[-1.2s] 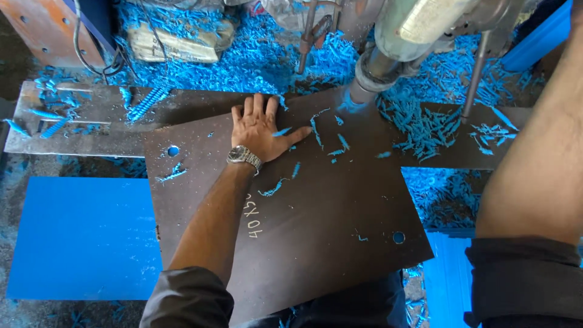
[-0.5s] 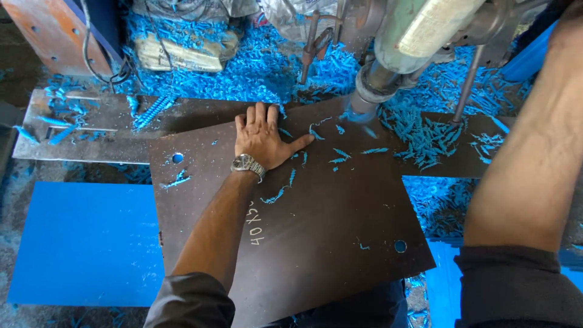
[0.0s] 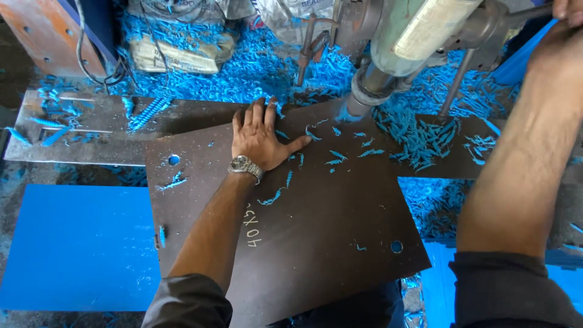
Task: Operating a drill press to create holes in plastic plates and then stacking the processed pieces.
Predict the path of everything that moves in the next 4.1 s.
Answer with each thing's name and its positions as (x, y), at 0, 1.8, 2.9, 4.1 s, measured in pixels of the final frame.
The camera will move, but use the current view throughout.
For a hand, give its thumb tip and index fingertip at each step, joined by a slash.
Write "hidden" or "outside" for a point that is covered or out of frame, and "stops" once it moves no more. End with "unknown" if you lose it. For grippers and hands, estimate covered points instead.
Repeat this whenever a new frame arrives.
brown 40x50 template board with blue plastic sheets: (286, 210) (286, 210) (275, 212) (274, 212)
drill press feed handle with metal spokes: (492, 27) (491, 34) (466, 44) (466, 44)
left hand: (309, 141)/(270, 97) (309, 143)/(268, 95) (313, 146)/(283, 104) (272, 312)/(273, 277)
right hand: outside/(582, 19) outside (358, 145)/(370, 135) (383, 163)/(380, 162)

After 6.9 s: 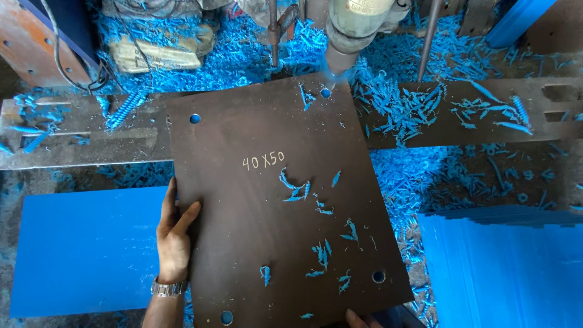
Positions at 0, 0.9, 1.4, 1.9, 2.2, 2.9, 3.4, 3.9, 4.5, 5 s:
brown 40x50 template board with blue plastic sheets: (281, 199) (289, 204) (292, 203) (284, 207) (284, 205) (286, 207) stops
drill press feed handle with metal spokes: (430, 32) (430, 32) (430, 32) (430, 32) (430, 32) (430, 32) (420, 44) (432, 69) (422, 61) (418, 58)
left hand: (196, 206)/(173, 181) (277, 118)/(244, 90) (275, 120)/(240, 88) (266, 122)/(232, 97) (264, 123)/(234, 95) (270, 120)/(234, 90) stops

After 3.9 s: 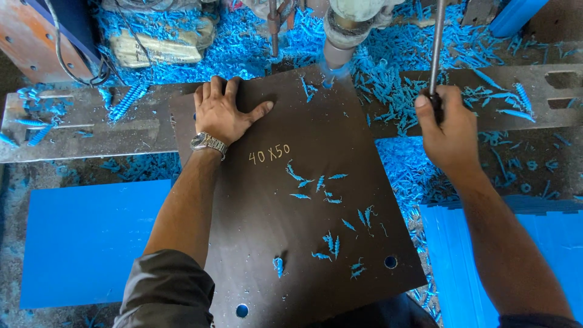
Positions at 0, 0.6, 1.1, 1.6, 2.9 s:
drill press feed handle with metal spokes: (437, 46) (426, 39) (422, 36) (421, 35) (418, 19)
right hand: (419, 100)/(431, 98) (405, 86)/(408, 89) (401, 75)/(406, 76) (396, 75)/(408, 73) (391, 52)/(419, 42)

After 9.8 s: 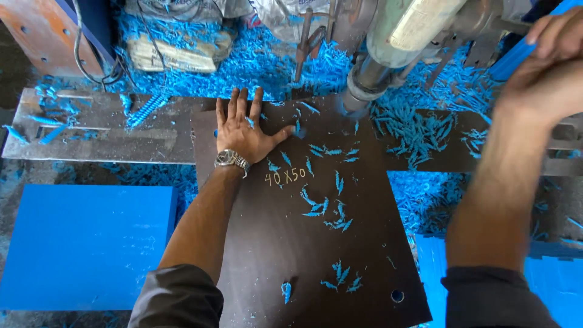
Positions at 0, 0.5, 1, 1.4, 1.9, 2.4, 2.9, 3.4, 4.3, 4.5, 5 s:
brown 40x50 template board with blue plastic sheets: (301, 217) (306, 217) (306, 216) (294, 212) (295, 207) (261, 203) (241, 204) (226, 204) (251, 198) (248, 204) (269, 198)
drill press feed handle with metal spokes: (483, 23) (482, 22) (481, 22) (461, 38) (454, 40) (450, 40) (459, 41) (451, 47) (466, 37) (464, 38) (458, 37)
left hand: (293, 132)/(256, 86) (294, 131)/(259, 88) (296, 132)/(260, 89) (288, 126)/(257, 87) (416, 317)/(423, 292) outside unknown

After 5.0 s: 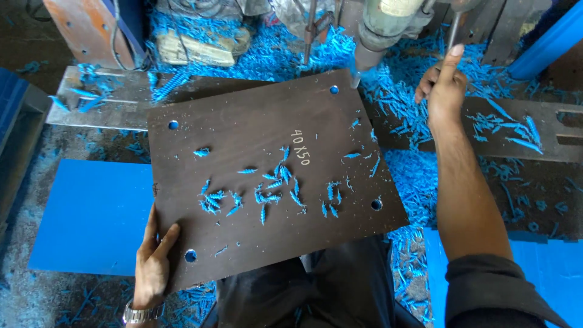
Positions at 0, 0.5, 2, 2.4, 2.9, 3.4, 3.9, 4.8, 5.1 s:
brown 40x50 template board with blue plastic sheets: (271, 173) (275, 172) (282, 177) (277, 176) (281, 174) stops
drill press feed handle with metal spokes: (455, 26) (449, 31) (440, 63) (439, 70) (438, 78) (442, 63) (516, 36) (449, 69) (442, 64)
left hand: (175, 229)/(156, 204) (180, 225)/(159, 202) (310, 112)/(278, 81) stops
right hand: (461, 50)/(438, 83) (456, 54)/(434, 86) (441, 85)/(422, 98) (412, 196)/(392, 196) (421, 192)/(406, 195) (414, 107)/(416, 105) (561, 70)/(530, 95) (425, 116)/(435, 115) (414, 108)/(421, 106)

